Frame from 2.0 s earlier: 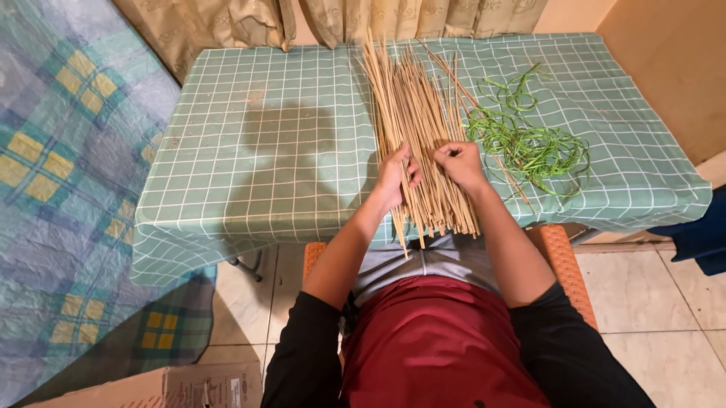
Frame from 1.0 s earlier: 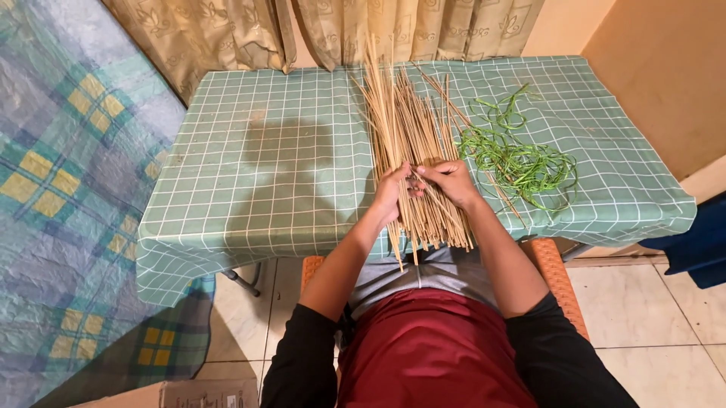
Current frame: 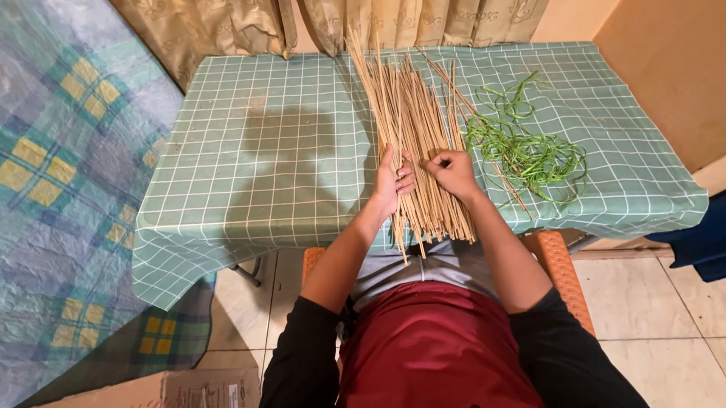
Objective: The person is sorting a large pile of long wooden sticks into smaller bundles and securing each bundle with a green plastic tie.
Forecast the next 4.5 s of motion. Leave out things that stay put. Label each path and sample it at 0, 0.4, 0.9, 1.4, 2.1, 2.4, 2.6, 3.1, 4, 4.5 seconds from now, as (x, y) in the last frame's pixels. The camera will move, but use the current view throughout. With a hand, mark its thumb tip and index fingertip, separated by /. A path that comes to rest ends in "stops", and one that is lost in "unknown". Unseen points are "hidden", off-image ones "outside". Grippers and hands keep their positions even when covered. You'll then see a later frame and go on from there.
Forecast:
left hand: (390, 144)/(410, 154) (402, 148)/(410, 160) (406, 147)/(413, 159) (393, 145)/(403, 156) (404, 149)/(413, 162) (401, 148)/(409, 155) (400, 148)/(408, 148) (405, 150)/(413, 155) (413, 151)/(419, 158) (404, 155)/(410, 155)
right hand: (423, 165)/(427, 169) (433, 149)/(435, 159) (423, 151)/(426, 165) (422, 164)/(426, 169) (424, 162)/(429, 175) (425, 167)/(430, 172) (419, 173)/(429, 173) (432, 158)/(440, 171) (420, 173)/(427, 169) (437, 148)/(435, 161)

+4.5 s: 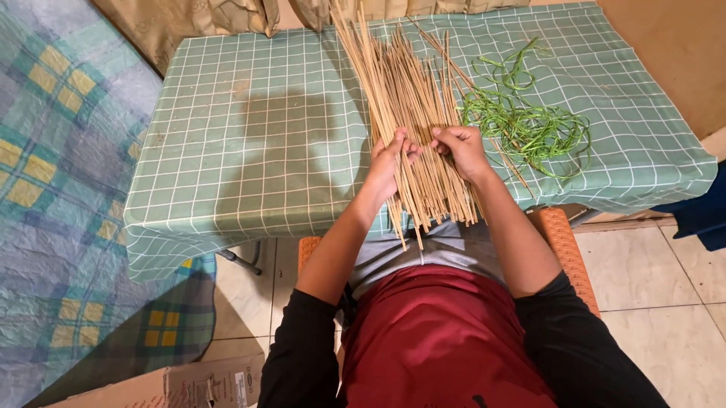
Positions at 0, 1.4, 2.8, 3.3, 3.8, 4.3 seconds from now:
left hand: (397, 138)/(404, 138) (391, 128)/(396, 145) (411, 136)/(402, 127) (383, 125)/(401, 138) (378, 126)/(399, 138) (410, 128)/(412, 137)
right hand: (432, 129)/(430, 143) (419, 154)/(424, 158) (419, 146)/(429, 163) (415, 161)/(425, 163) (421, 157)/(428, 159) (415, 157)/(420, 159)

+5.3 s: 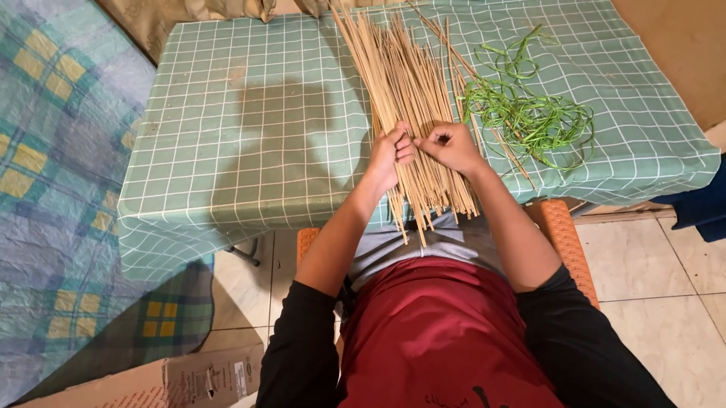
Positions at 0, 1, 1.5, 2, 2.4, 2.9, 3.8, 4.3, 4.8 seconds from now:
bundle of long wooden sticks: (386, 117) (384, 119) (389, 118) (389, 118) (379, 116) (376, 117) (374, 113) (363, 115) (374, 116)
left hand: (399, 120)/(404, 128) (394, 117)/(402, 133) (401, 121)/(410, 139) (398, 117)/(407, 136) (388, 117)/(399, 133) (383, 114)/(401, 127) (377, 105)/(393, 129) (362, 112)/(381, 133) (370, 126)/(399, 144)
right hand: (416, 143)/(425, 149) (431, 134)/(432, 140) (412, 150)/(420, 150) (415, 147)/(422, 146) (420, 153)/(422, 133) (439, 139)/(437, 125) (444, 246)/(455, 229) (444, 242)/(466, 237) (440, 244)/(455, 238)

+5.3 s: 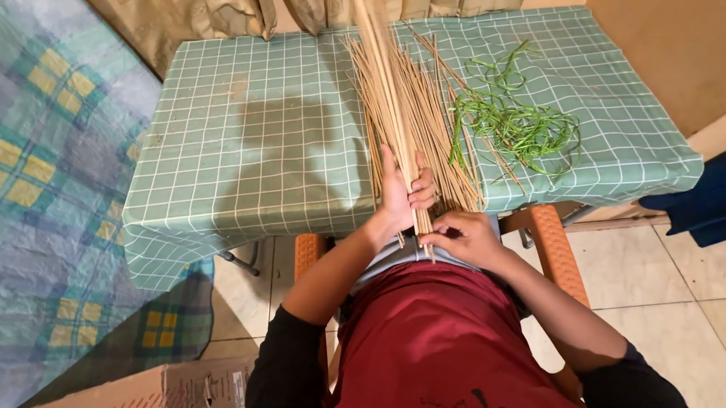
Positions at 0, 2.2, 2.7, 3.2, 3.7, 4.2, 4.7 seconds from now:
bundle of long wooden sticks: (397, 127) (381, 132) (388, 134) (388, 132) (354, 120) (380, 126) (366, 118)
left hand: (382, 146)/(419, 161) (402, 153)/(412, 170) (403, 156)/(413, 169) (399, 147)/(413, 170) (405, 155)/(408, 187) (404, 151)/(415, 180) (390, 149)/(399, 169)
right hand: (425, 236)/(434, 231) (516, 280)/(524, 260) unknown

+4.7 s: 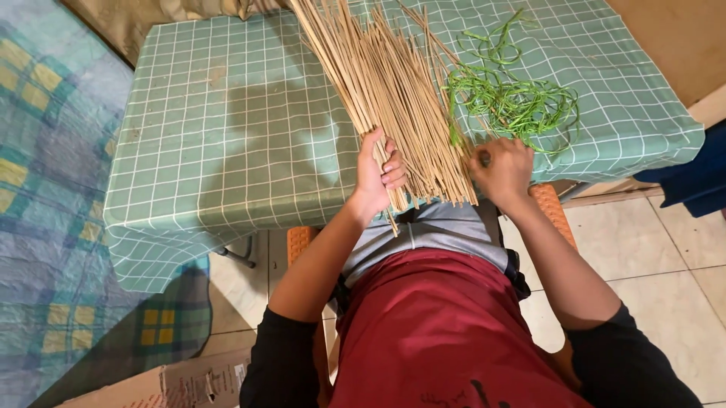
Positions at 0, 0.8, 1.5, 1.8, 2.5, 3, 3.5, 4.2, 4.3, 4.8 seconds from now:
bundle of long wooden sticks: (352, 96) (366, 112) (363, 108) (359, 109) (337, 110) (355, 108) (355, 105) (365, 113) stops
left hand: (379, 129)/(389, 150) (395, 127)/(401, 149) (395, 132)/(395, 154) (392, 132)/(388, 152) (373, 124)/(378, 153) (388, 128)/(386, 157) (385, 126)/(379, 158) (412, 135)/(415, 155) (406, 140)/(401, 149) (384, 128)/(393, 159)
right hand: (473, 156)/(479, 153) (412, 220)/(411, 220) (422, 191)/(427, 175) (430, 183)/(436, 180) (411, 216)/(415, 220) (432, 186)/(436, 179) (460, 164)/(463, 167) (419, 225)/(420, 225) (415, 225)/(416, 228) (405, 228)/(408, 205)

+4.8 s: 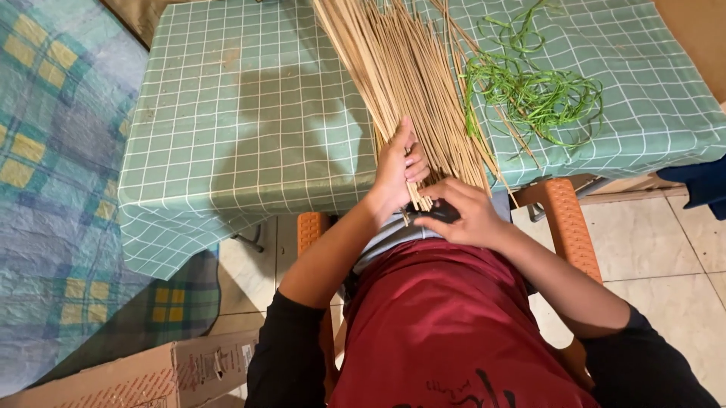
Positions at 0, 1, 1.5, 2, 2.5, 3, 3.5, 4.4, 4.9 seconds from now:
bundle of long wooden sticks: (380, 100) (391, 97) (362, 85) (362, 89) (357, 82) (352, 81) (363, 85) stops
left hand: (400, 115)/(407, 148) (414, 125)/(426, 152) (391, 106)/(403, 147) (390, 115)/(403, 152) (385, 111)/(399, 143) (381, 111)/(394, 136) (386, 113)/(399, 138) (398, 121)/(397, 138) (402, 115)/(405, 141)
right hand: (417, 218)/(421, 195) (435, 213)/(438, 202) unknown

